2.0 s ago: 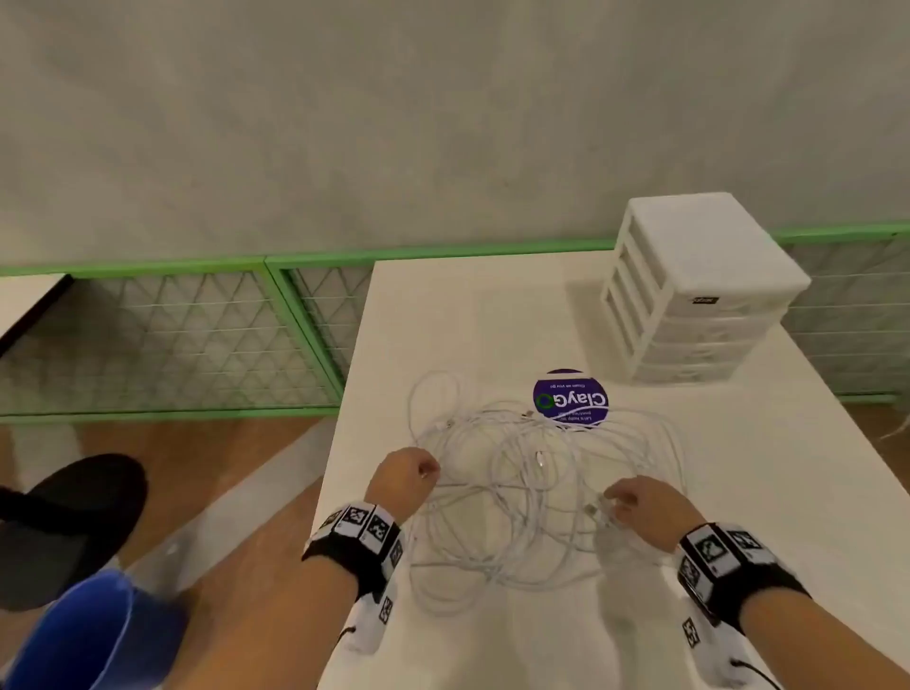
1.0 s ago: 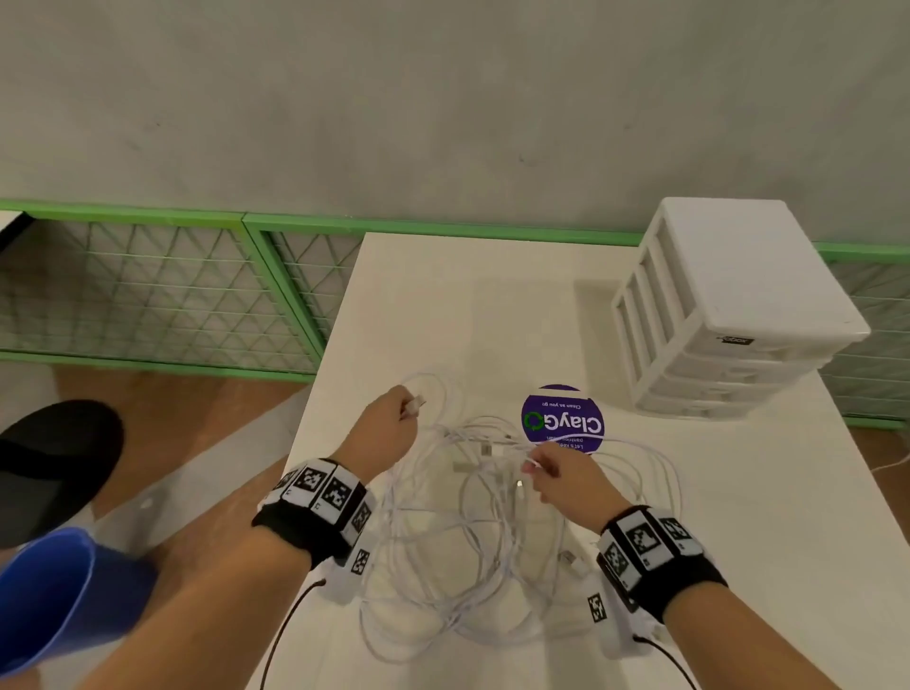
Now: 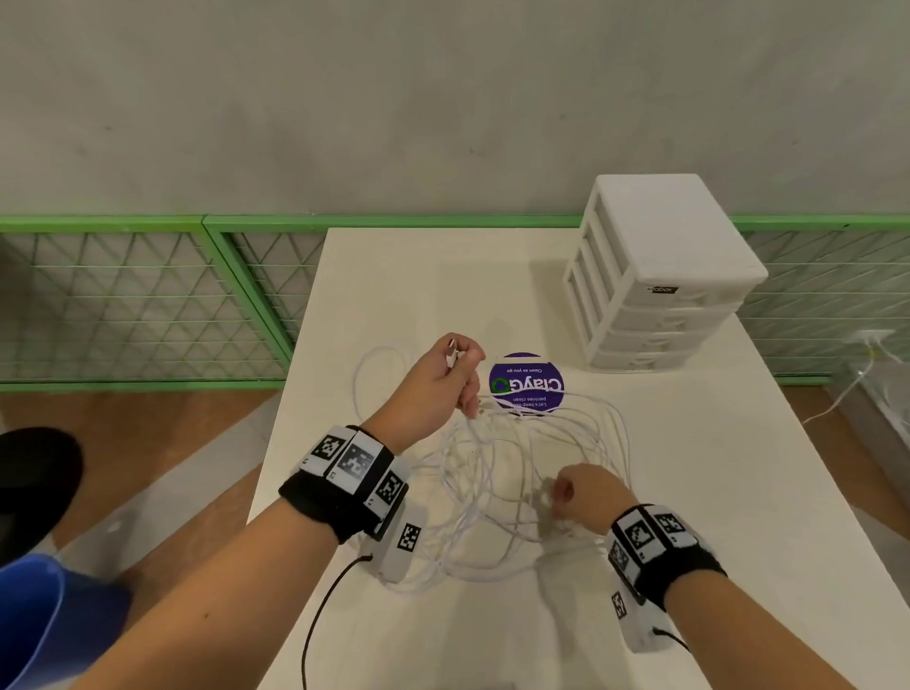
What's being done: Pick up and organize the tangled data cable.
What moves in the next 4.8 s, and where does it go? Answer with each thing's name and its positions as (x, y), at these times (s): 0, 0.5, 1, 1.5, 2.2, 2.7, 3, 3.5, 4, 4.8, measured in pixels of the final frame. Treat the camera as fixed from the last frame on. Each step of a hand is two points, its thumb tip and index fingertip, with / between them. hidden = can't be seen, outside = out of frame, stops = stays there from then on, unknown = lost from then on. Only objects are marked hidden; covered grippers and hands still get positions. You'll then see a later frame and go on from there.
bunch of white data cables: (491, 477) (494, 458) (486, 461) (476, 478) (482, 485) (498, 481) (494, 481) (566, 480) (550, 470) (563, 470)
left hand: (472, 350)/(479, 361) (491, 367)/(495, 382) (503, 412)/(511, 418) (440, 369)/(462, 393) (438, 416)/(448, 438) (504, 452)/(513, 473) (563, 445)/(577, 464) (606, 374)/(628, 401) (507, 272)/(540, 300) (552, 343)/(546, 402)
right hand: (555, 507)/(556, 500) (516, 403)/(503, 389) (476, 471)/(462, 433) (497, 438)/(485, 420) (636, 525)/(613, 509) (619, 571)/(623, 561) (623, 508)/(631, 513) (602, 398)/(600, 380) (532, 407)/(527, 428) (563, 342)/(557, 363)

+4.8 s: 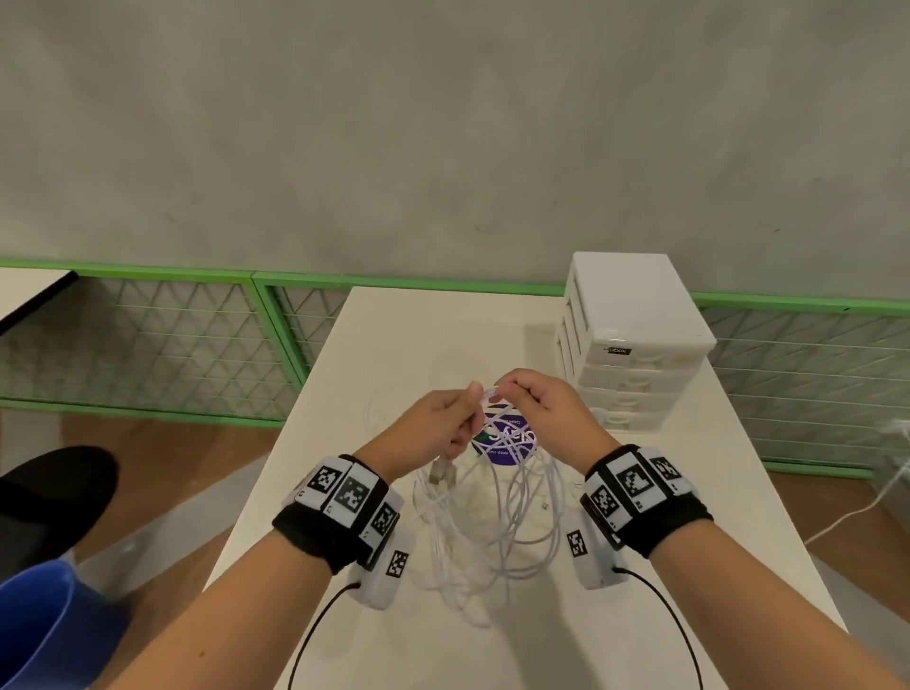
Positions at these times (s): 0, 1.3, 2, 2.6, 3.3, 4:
bunch of white data cables: (495, 498) (485, 502) (485, 495) (500, 500) (482, 484) (483, 485)
left hand: (483, 380)/(476, 431) (499, 398)/(448, 413) (479, 330)/(436, 361) (496, 335)/(481, 409) (455, 372)/(440, 396) (457, 376)/(417, 399)
right hand: (499, 383)/(488, 398) (480, 403)/(482, 422) (468, 418)/(482, 354) (484, 388)/(470, 393) (470, 405)/(471, 422) (492, 409)/(493, 388)

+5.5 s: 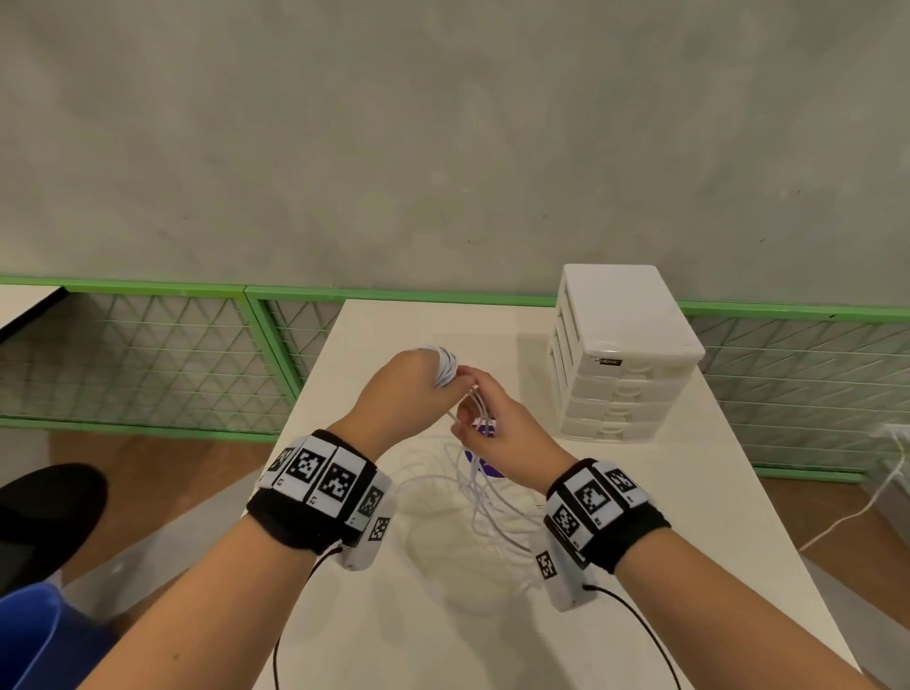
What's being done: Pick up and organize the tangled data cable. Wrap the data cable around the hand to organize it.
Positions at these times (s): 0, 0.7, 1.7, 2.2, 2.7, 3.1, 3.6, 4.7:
left hand: (465, 372)/(431, 389) (469, 475)/(421, 489) (462, 357)/(442, 393) (413, 339)/(400, 373) (396, 335)/(387, 369) (466, 355)/(442, 389) (488, 378)/(459, 432) (432, 337)/(420, 360)
right hand: (456, 424)/(450, 376) (493, 410)/(488, 408) (470, 416)/(477, 417) (505, 453)/(496, 444) (537, 472)/(537, 470) (446, 401)/(464, 332) (470, 380)/(457, 393) (444, 431)/(445, 446)

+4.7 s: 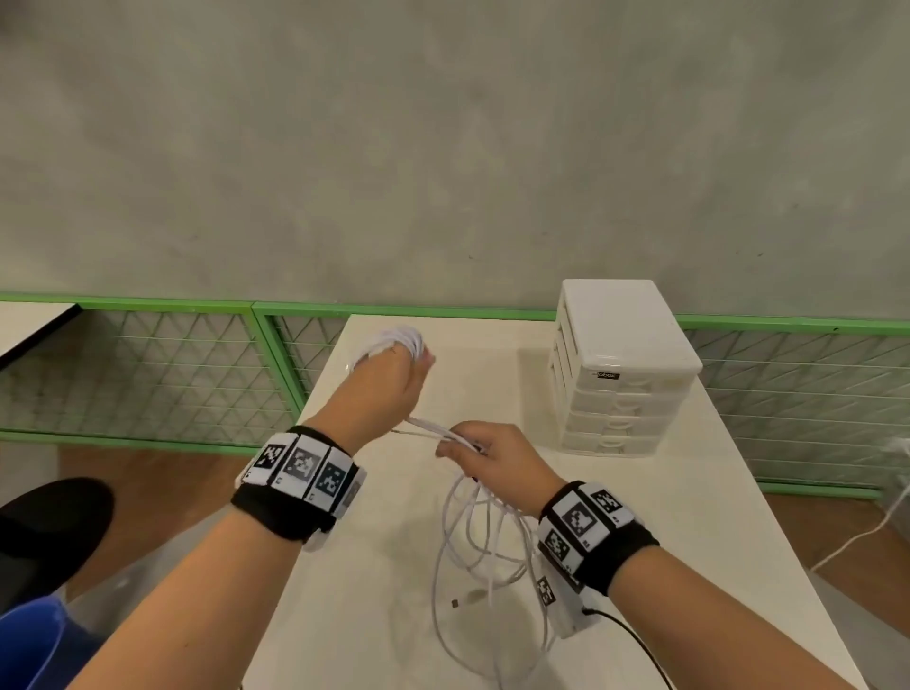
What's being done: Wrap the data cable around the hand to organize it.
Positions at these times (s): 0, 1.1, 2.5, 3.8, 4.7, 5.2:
bunch of white data cables: (469, 491) (467, 474) (470, 475) (457, 410) (473, 458) (469, 455)
left hand: (430, 352)/(418, 374) (395, 354)/(366, 387) (440, 335)/(411, 372) (391, 263)/(429, 295) (478, 453)/(433, 436) (461, 436)/(415, 444)
right hand: (441, 444)/(443, 459) (563, 486)/(550, 487) (539, 468)/(523, 425) (467, 462)/(462, 465) (473, 460)/(468, 445) (485, 455)/(474, 435)

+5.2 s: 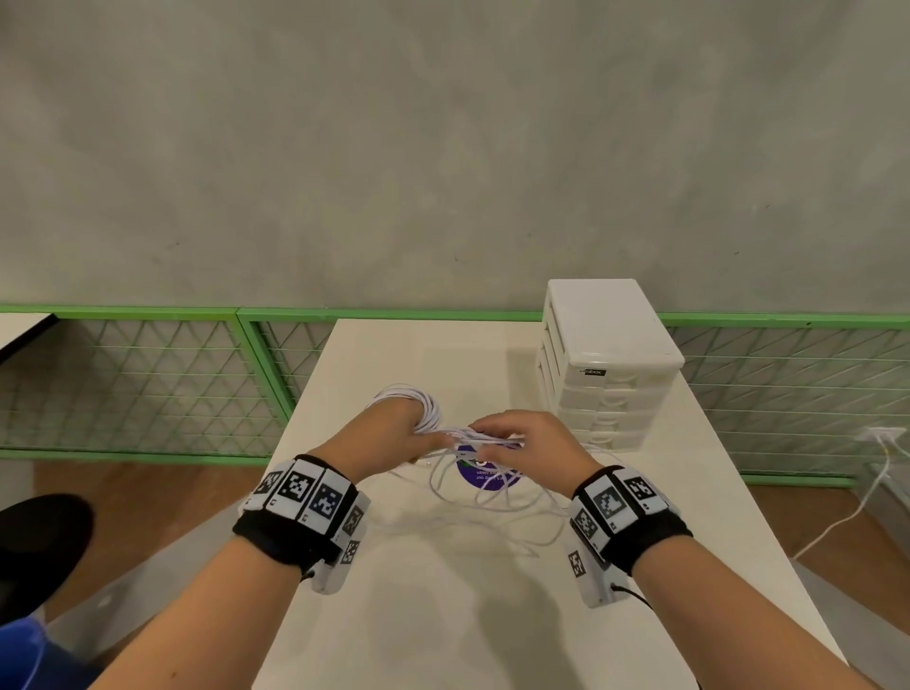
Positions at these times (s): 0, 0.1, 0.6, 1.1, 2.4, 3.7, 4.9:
bunch of white data cables: (462, 452) (455, 450) (452, 455) (439, 451) (433, 441) (452, 469) (461, 441)
left hand: (454, 434)/(408, 443) (447, 427)/(401, 425) (447, 411)/(409, 425) (417, 391)/(394, 417) (416, 384)/(391, 417) (436, 403)/(405, 423) (455, 410)/(423, 418)
right hand: (477, 452)/(466, 433) (482, 447)/(478, 423) (469, 438)/(472, 411) (492, 457)/(489, 454) (489, 440)/(478, 434) (489, 442)/(481, 435) (496, 435)/(494, 419)

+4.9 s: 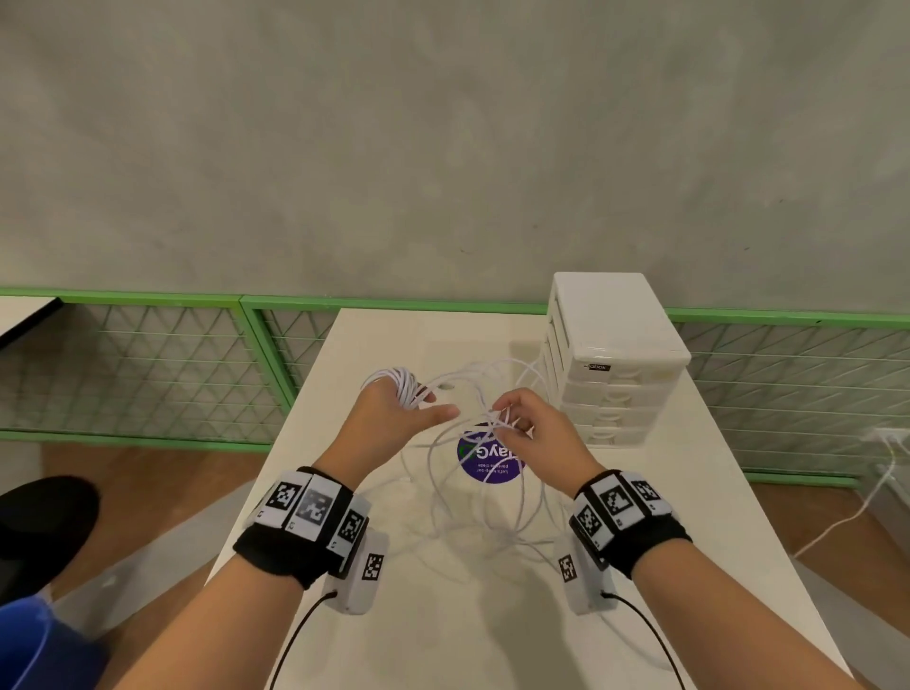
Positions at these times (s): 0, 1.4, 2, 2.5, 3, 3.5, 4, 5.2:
bunch of white data cables: (462, 434) (455, 419) (467, 419) (477, 418) (437, 397) (450, 398) (467, 407) (480, 416)
left hand: (456, 403)/(424, 410) (427, 391)/(403, 413) (459, 416)/(423, 426) (473, 412)/(450, 426) (410, 374)/(396, 399) (429, 393)/(398, 420) (436, 398)/(411, 425) (468, 396)/(461, 423)
right hand: (497, 429)/(495, 413) (536, 432)/(524, 435) (530, 425)/(508, 430) (497, 423)/(481, 439) (531, 412)/(523, 413) (529, 403)/(511, 390) (575, 402)/(551, 395) (450, 440)/(458, 468)

